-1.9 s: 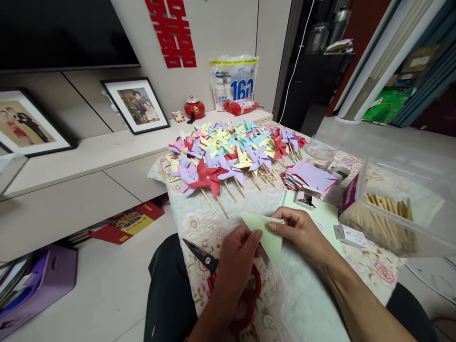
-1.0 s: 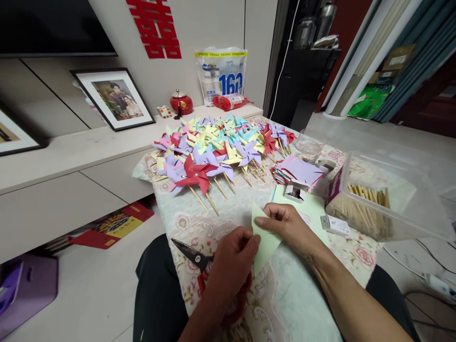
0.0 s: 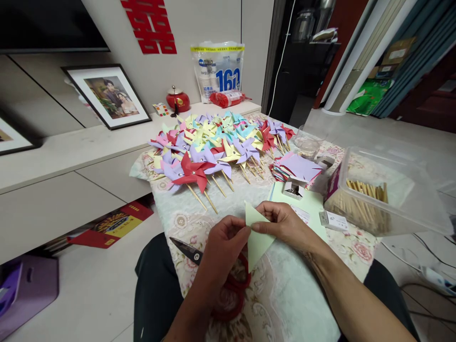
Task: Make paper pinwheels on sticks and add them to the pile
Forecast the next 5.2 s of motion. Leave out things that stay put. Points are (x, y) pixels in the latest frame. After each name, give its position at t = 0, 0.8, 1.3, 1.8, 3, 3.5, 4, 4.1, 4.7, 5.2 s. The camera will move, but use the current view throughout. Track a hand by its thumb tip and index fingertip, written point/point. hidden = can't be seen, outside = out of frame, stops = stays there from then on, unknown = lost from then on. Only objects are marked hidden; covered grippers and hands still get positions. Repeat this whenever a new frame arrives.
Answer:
light green paper square: (256, 237) (241, 225) (242, 217) (243, 216) (253, 223) (256, 226) (256, 228) (256, 228) (250, 226) (244, 225)
left hand: (254, 228)/(249, 232) (241, 223)/(236, 224) (238, 221)/(237, 221) (246, 227)/(243, 232) (249, 234)/(243, 221) (250, 230)/(247, 233) (250, 232)/(249, 238) (248, 232)/(248, 237) (245, 231)/(242, 235) (250, 234)/(244, 230)
right hand: (250, 228)/(251, 222) (251, 228)/(244, 227) (249, 223)/(249, 227) (249, 222)/(251, 228) (251, 230)/(245, 198) (255, 226)/(249, 192) (254, 228)/(249, 193) (254, 228)/(248, 194) (252, 226)/(246, 197) (251, 222)/(250, 193)

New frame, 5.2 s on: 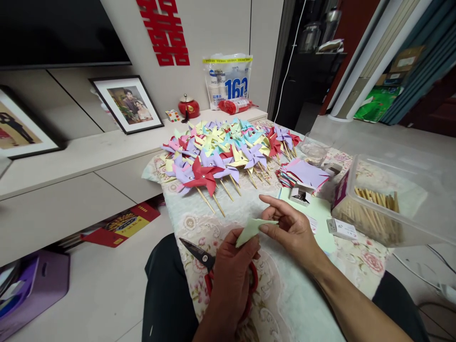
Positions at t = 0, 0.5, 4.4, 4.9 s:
light green paper square: (252, 229) (240, 229) (214, 273) (216, 269)
left hand: (259, 237)/(252, 234) (242, 232)/(241, 235) (217, 273)/(213, 273) (222, 275)/(218, 275)
right hand: (260, 226)/(259, 198) (257, 229)/(252, 205) unknown

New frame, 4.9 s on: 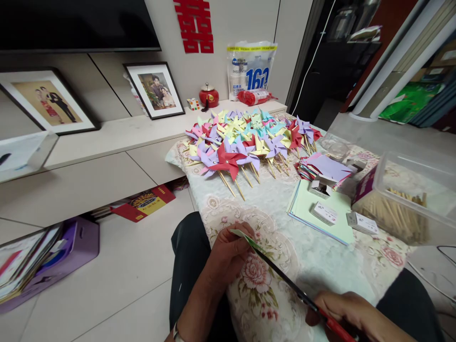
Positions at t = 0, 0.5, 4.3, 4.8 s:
left hand: (253, 243)/(247, 244) (256, 238)/(252, 236) (236, 234)/(236, 236) (236, 235)/(236, 236)

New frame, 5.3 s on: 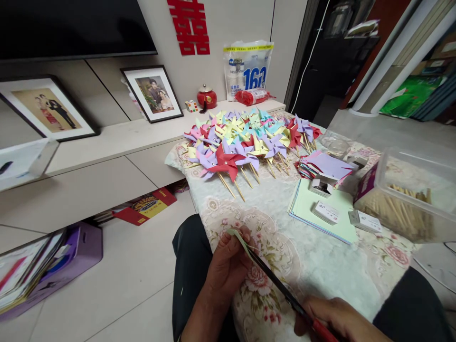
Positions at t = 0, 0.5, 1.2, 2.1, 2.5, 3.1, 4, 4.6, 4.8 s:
light green paper square: (240, 240) (242, 244) (274, 178) (294, 187) (294, 185) (290, 181) (293, 185) (289, 185) (289, 186)
red-handled scissors: hidden (304, 277) (258, 246) stops
left hand: (239, 239)/(238, 239) (236, 238)/(234, 241) (275, 172)/(265, 181) (298, 187)/(289, 172) (295, 185)/(289, 177) (289, 182)/(282, 179) (292, 190)/(285, 182) (292, 193)/(282, 177) (293, 194)/(283, 180)

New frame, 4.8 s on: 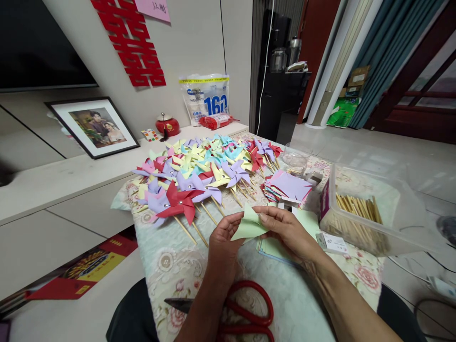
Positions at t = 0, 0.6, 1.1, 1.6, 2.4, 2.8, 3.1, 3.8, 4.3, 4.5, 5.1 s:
light green paper square: (250, 224) (250, 226) (245, 223) (251, 233) (257, 226) (257, 224) (259, 227) (261, 254) (249, 223) (253, 225) (253, 233)
left hand: (255, 234)/(244, 216) (258, 231)/(252, 216) (248, 221)/(248, 211) (251, 223)/(256, 223) (257, 229)/(252, 211) (258, 231)/(259, 219) (244, 219)/(257, 215) (262, 247)/(264, 229) (246, 223)/(244, 211) (254, 229)/(252, 216) (259, 230)/(256, 220)
right hand: (257, 215)/(251, 212) (253, 227)/(248, 206) (256, 224)/(253, 200) (259, 224)/(256, 204) (263, 216)/(264, 195) (265, 217)/(263, 198) (267, 215)/(265, 195) (259, 234)/(250, 206) (263, 213)/(263, 193) (258, 222)/(261, 192) (256, 225)/(257, 195)

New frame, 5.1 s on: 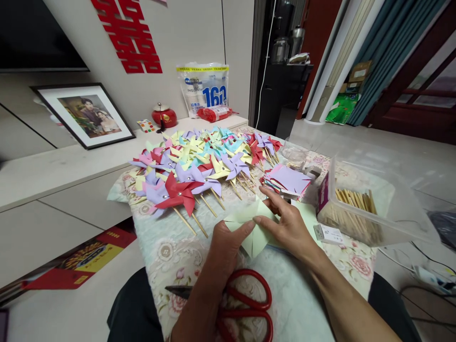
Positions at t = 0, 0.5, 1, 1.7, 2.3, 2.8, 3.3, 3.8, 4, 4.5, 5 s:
light green paper square: (253, 224) (238, 215) (238, 214) (238, 212) (226, 207) (231, 208) (229, 208) (231, 209) (230, 209) (238, 210) (237, 212)
left hand: (260, 221)/(257, 212) (248, 216)/(244, 209) (244, 211)/(241, 203) (243, 211)/(238, 201) (226, 204)/(224, 200) (232, 206)/(229, 198) (231, 206)/(226, 199) (234, 208)/(230, 203) (232, 206)/(228, 201) (241, 210)/(238, 205) (240, 210)/(237, 205)
right hand: (256, 216)/(257, 187) (249, 227)/(240, 221) (250, 225)/(243, 219) (253, 225)/(243, 221) (248, 218)/(250, 235) (243, 236)/(249, 241) (243, 242)/(248, 240) (245, 242)/(248, 242) (248, 229)/(250, 231) (249, 223)/(248, 227) (251, 227)/(243, 228)

